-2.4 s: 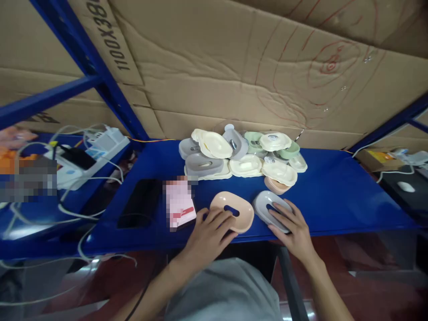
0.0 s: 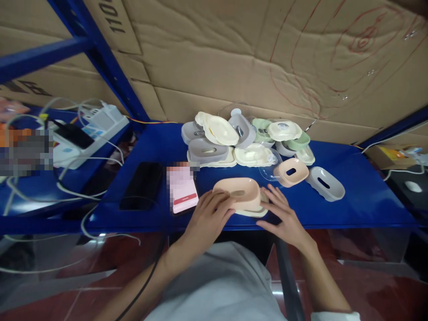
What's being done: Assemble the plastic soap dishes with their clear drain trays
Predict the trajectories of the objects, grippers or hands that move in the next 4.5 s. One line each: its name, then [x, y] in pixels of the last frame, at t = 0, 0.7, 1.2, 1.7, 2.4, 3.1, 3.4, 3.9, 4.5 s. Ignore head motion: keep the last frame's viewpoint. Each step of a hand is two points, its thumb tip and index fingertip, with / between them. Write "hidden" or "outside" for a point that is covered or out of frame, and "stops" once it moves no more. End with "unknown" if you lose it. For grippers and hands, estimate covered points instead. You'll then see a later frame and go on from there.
peach slotted soap dish: [237, 193] [244, 201] [243, 200] [242, 202] [244, 203] [336, 163] [338, 166] stops
cream soap dish tray: [249, 208] [243, 203] [243, 201] hidden hidden hidden hidden hidden hidden
clear plastic lid: [270, 163] [270, 163] [256, 190] [244, 198] [245, 199] [336, 161] [339, 164] stops
peach slotted soap dish: [291, 172] [291, 172] [291, 172] [291, 172] [291, 172] [291, 172] [293, 171] [239, 195] [233, 192]
cream soap dish tray: [253, 156] [253, 156] [253, 156] [253, 156] [253, 156] [253, 156] [253, 156] [253, 156] [238, 209]
left hand: [232, 208]/[237, 200] [234, 215]/[242, 207] [233, 214]/[229, 185] [233, 215]/[233, 189] [233, 217]/[234, 194] [231, 212]/[236, 204] [231, 213]/[236, 204] [236, 217]/[237, 204] [227, 207]/[229, 199]
right hand: [258, 221]/[255, 205] [269, 197]/[269, 179] [269, 212]/[268, 199] [253, 218]/[250, 205] [250, 222]/[246, 204] [331, 165]/[344, 161] [301, 182]/[302, 170] [263, 171]/[256, 159] [254, 212]/[249, 202]

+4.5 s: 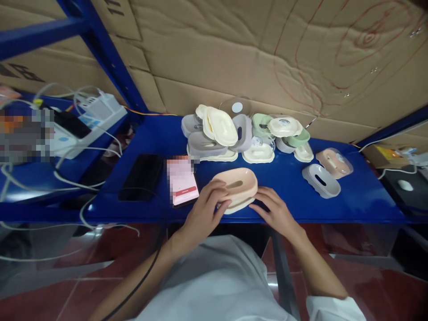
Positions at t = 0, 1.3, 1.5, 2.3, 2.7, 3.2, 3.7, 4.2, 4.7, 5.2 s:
gray slotted soap dish: [321, 181] [276, 180] [281, 175] [301, 168] stops
peach slotted soap dish: [235, 185] [242, 193] [243, 194] [244, 193] [242, 193] [243, 198] [322, 207] [336, 182] stops
cream soap dish tray: [238, 202] [242, 195] [243, 195] [244, 194] [242, 193] hidden hidden hidden hidden hidden
clear plastic lid: [261, 145] [261, 145] [261, 145] [263, 154] [260, 165] [243, 194] [324, 205] [337, 179] stops
gray slotted soap dish: [241, 133] [241, 133] [241, 133] [241, 133] [241, 133] [241, 133] [241, 133] [241, 133] [243, 128] [250, 194]
left hand: [227, 201]/[229, 193] [232, 209]/[233, 185] [231, 210]/[233, 187] [230, 208]/[235, 193] [229, 209]/[228, 181] [231, 211]/[231, 182] [229, 205]/[235, 193] [229, 206]/[235, 197] [231, 206]/[235, 198] [232, 212]/[243, 199]
right hand: [253, 206]/[249, 197] [280, 199]/[276, 186] [282, 190]/[277, 180] [259, 164]/[261, 150] [264, 182]/[265, 166] [249, 214]/[245, 196] [316, 218]/[330, 206] [291, 181]/[296, 169] [242, 135]/[255, 119] [267, 185]/[262, 180]

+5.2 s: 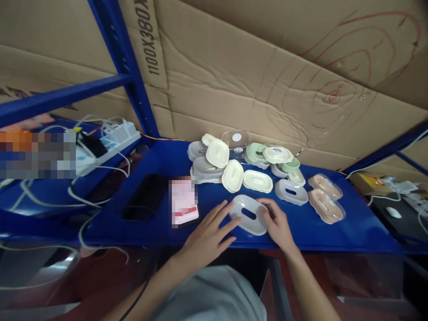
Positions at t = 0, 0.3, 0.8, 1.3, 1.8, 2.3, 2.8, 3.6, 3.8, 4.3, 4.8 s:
gray slotted soap dish: [249, 215] [244, 232] [238, 210] [239, 209] [240, 215] [239, 217] [238, 217] [240, 218] [239, 219] [244, 219] [320, 219]
cream soap dish tray: [233, 176] [233, 176] [232, 195] [238, 211] [239, 216] [237, 218] [238, 217] hidden hidden hidden hidden
clear plastic lid: [236, 138] [236, 138] [236, 138] [236, 138] [236, 138] [236, 138] [237, 143] [241, 214] [240, 215] [246, 216] [321, 216]
left hand: [231, 235]/[242, 221] [234, 246]/[239, 238] [226, 229]/[233, 222] [228, 223]/[234, 214] [230, 231]/[235, 221] [229, 234]/[231, 225] [229, 236]/[232, 224] [232, 236]/[232, 204] [232, 237]/[231, 205] [231, 236]/[232, 204] [228, 229]/[234, 212]
right hand: [264, 208]/[259, 203] [233, 191]/[232, 182] [261, 221]/[248, 219] [249, 230]/[246, 213] [281, 202]/[287, 189] [257, 154]/[256, 139] [252, 139]/[251, 138] [254, 241]/[249, 212] [252, 235]/[245, 216] [255, 238]/[250, 220] [316, 229]/[328, 219]

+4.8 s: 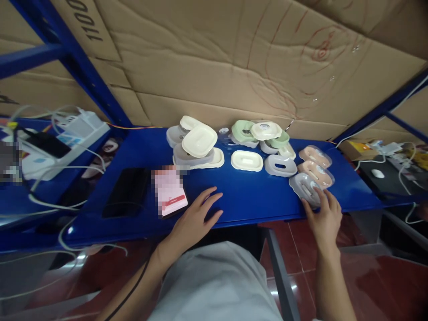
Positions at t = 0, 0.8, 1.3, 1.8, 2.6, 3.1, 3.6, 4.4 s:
gray slotted soap dish: [281, 166] [268, 167] [242, 169] [228, 196] [228, 197] [229, 195] [228, 194] [225, 196]
cream soap dish tray: [247, 161] [247, 161] [241, 170] [227, 197] [227, 196] [229, 195] [227, 193] hidden
clear plastic lid: [225, 134] [225, 134] [225, 134] [225, 134] [225, 133] [232, 119] [247, 117] [229, 192]
left hand: [218, 211]/[223, 194] [218, 210]/[223, 196] [217, 210]/[222, 190] [220, 213]/[224, 197] [220, 213]/[224, 199] [220, 212]/[223, 199] [220, 212]/[223, 198] [219, 212]/[211, 183]
right hand: [304, 200]/[316, 189] [261, 180]/[258, 170] [242, 182]/[236, 174] [232, 217]/[222, 203] [227, 134]/[224, 127] [236, 121]/[234, 116] [247, 103]/[243, 102] [239, 207]/[229, 203]

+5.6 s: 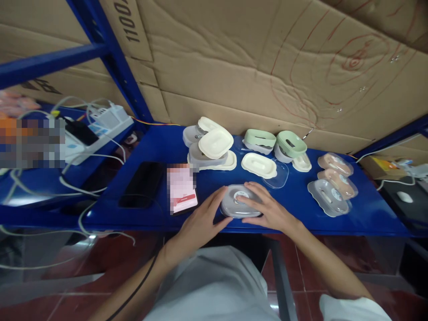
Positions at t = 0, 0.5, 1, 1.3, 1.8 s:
gray slotted soap dish: [241, 202] [384, 212] [372, 203] [363, 197] [363, 197]
clear plastic lid: [241, 198] [386, 209] [374, 200] [365, 194] [365, 194]
cream soap dish tray: [259, 165] [259, 165] [259, 165] [258, 164] [236, 200]
clear plastic lid: [276, 175] [276, 175] [276, 175] [276, 175] [264, 172]
left hand: [228, 216]/[227, 188] [226, 213]/[231, 194] [226, 213]/[231, 202] [226, 213]/[231, 203] [230, 217]/[229, 210]
right hand: [245, 220]/[237, 199] [366, 209]/[397, 209] unknown

